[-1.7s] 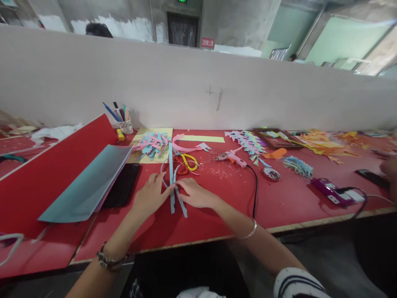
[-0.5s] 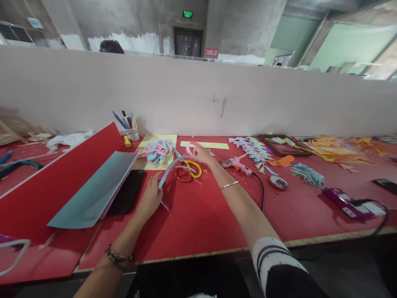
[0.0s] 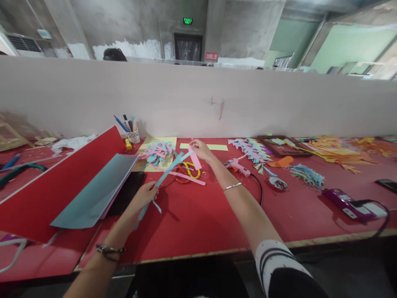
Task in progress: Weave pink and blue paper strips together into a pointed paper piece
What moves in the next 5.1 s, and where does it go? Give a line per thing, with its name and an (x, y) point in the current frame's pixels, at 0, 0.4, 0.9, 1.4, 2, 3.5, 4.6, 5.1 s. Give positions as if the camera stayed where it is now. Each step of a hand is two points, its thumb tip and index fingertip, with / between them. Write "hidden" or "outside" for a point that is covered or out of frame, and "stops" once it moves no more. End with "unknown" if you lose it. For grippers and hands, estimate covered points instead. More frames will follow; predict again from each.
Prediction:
bunch of light blue paper strips: (160, 180) (162, 177) (166, 173) stops
long pink paper strip: (194, 156) (200, 133) (192, 157) (193, 220) (196, 220) (186, 221) (192, 218) (196, 218)
left hand: (160, 187)/(159, 191) (161, 180)/(163, 183) (165, 180)/(162, 167) (179, 224)/(184, 224) (176, 229)/(180, 227) (162, 224)/(158, 231) (174, 252)/(174, 228) (174, 251)/(174, 227)
right hand: (192, 148)/(188, 146) (200, 132)/(197, 122) (203, 173)/(191, 167) (204, 219)/(201, 221) (193, 225)/(194, 228) (182, 223)/(186, 224) (182, 222)/(186, 223) (199, 217)/(204, 221)

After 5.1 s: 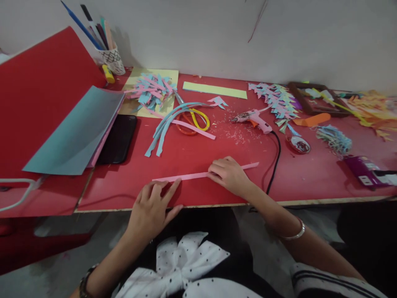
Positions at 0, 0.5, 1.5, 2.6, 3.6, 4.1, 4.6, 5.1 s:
long pink paper strip: (203, 175) (197, 176) (192, 176) (192, 176) (186, 177) (186, 176) (200, 179) (199, 178)
left hand: (179, 200)/(178, 180) (190, 186)/(192, 173) (195, 175)/(189, 178) (194, 175)/(187, 177) (153, 178)/(151, 181) (157, 180)/(157, 181) (166, 178)/(163, 183) (159, 178)/(158, 181)
right hand: (206, 173)/(210, 176) (205, 175)/(207, 178) (218, 172)/(223, 177) (236, 179)/(231, 163) (208, 193)/(206, 170) (206, 188)/(205, 168) (177, 179)/(180, 181) (176, 179)/(180, 180)

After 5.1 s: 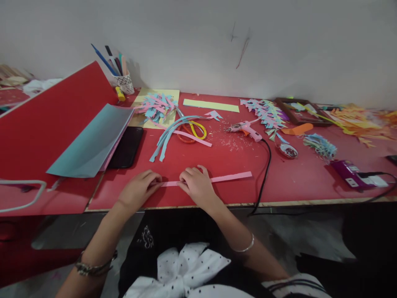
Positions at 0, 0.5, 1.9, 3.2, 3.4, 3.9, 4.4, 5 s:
long pink paper strip: (197, 181) (199, 180) (201, 181) (197, 175) (196, 178) (197, 178) (192, 183) (159, 183)
left hand: (161, 181)/(160, 184) (170, 200)/(175, 186) (176, 206)/(182, 184) (190, 175)/(188, 177) (194, 178)/(187, 186) (174, 181)/(166, 187) (179, 183)/(173, 190) (182, 177)/(177, 179)
right hand: (177, 182)/(180, 183) (177, 182)/(180, 183) (232, 177)/(234, 180) (200, 175)/(198, 178) (201, 177)/(200, 181) (230, 177)/(230, 181) (208, 181)/(206, 179) (193, 182)/(197, 190)

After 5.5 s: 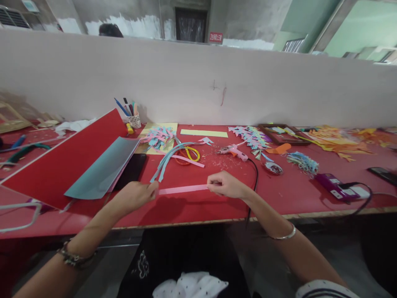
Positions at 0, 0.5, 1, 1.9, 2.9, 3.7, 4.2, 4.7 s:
long pink paper strip: (174, 190) (191, 186) (190, 184) (151, 193) (183, 186) (177, 190) (184, 192) (179, 189)
left hand: (147, 189)/(147, 193) (194, 188)/(189, 191) (182, 185)/(178, 194) (181, 188)/(177, 195) (185, 187)/(181, 191) (173, 190)/(159, 205) (181, 192)/(179, 197) (168, 185)/(166, 194)
right hand: (209, 188)/(215, 193) (200, 186)/(202, 191) (214, 179)/(216, 182) (188, 194)/(195, 199) (204, 183)/(204, 188) (225, 180)/(226, 186) (190, 192)/(192, 195) (196, 187)/(202, 196)

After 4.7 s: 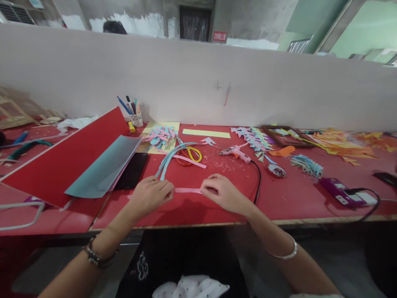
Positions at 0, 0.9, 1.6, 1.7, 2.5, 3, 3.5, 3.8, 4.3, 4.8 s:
long pink paper strip: (181, 190) (166, 174) (191, 207) (191, 208) (192, 209) (188, 204) (187, 204) (188, 204) (185, 203) (187, 198)
left hand: (170, 186)/(167, 195) (166, 156)/(181, 163) (191, 181)/(194, 199) (189, 182)/(192, 198) (189, 155)/(188, 157) (189, 151)/(188, 157) (191, 152)/(186, 161) (190, 153)/(187, 163) (188, 152)/(185, 164) (190, 154)/(188, 165)
right hand: (199, 189)/(204, 198) (195, 202)/(198, 213) (186, 167)/(200, 164) (185, 161)/(196, 161) (184, 161)/(192, 163) (191, 152)/(192, 157) (187, 153)/(192, 162) stops

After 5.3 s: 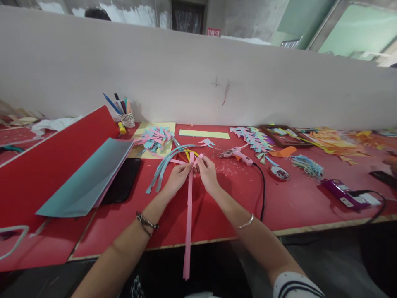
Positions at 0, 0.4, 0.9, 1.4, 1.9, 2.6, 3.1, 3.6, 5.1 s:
long pink paper strip: (189, 207) (187, 202) (190, 196) (193, 187) (189, 183) (187, 176) (188, 171) (189, 168) (191, 164)
left hand: (194, 162)/(193, 174) (188, 161)/(187, 172) (191, 163)/(189, 173) (189, 161)/(186, 173) (189, 160)/(183, 174) (188, 160)/(187, 173) (190, 161)/(187, 173) (190, 162)/(188, 174) (193, 163)/(190, 174)

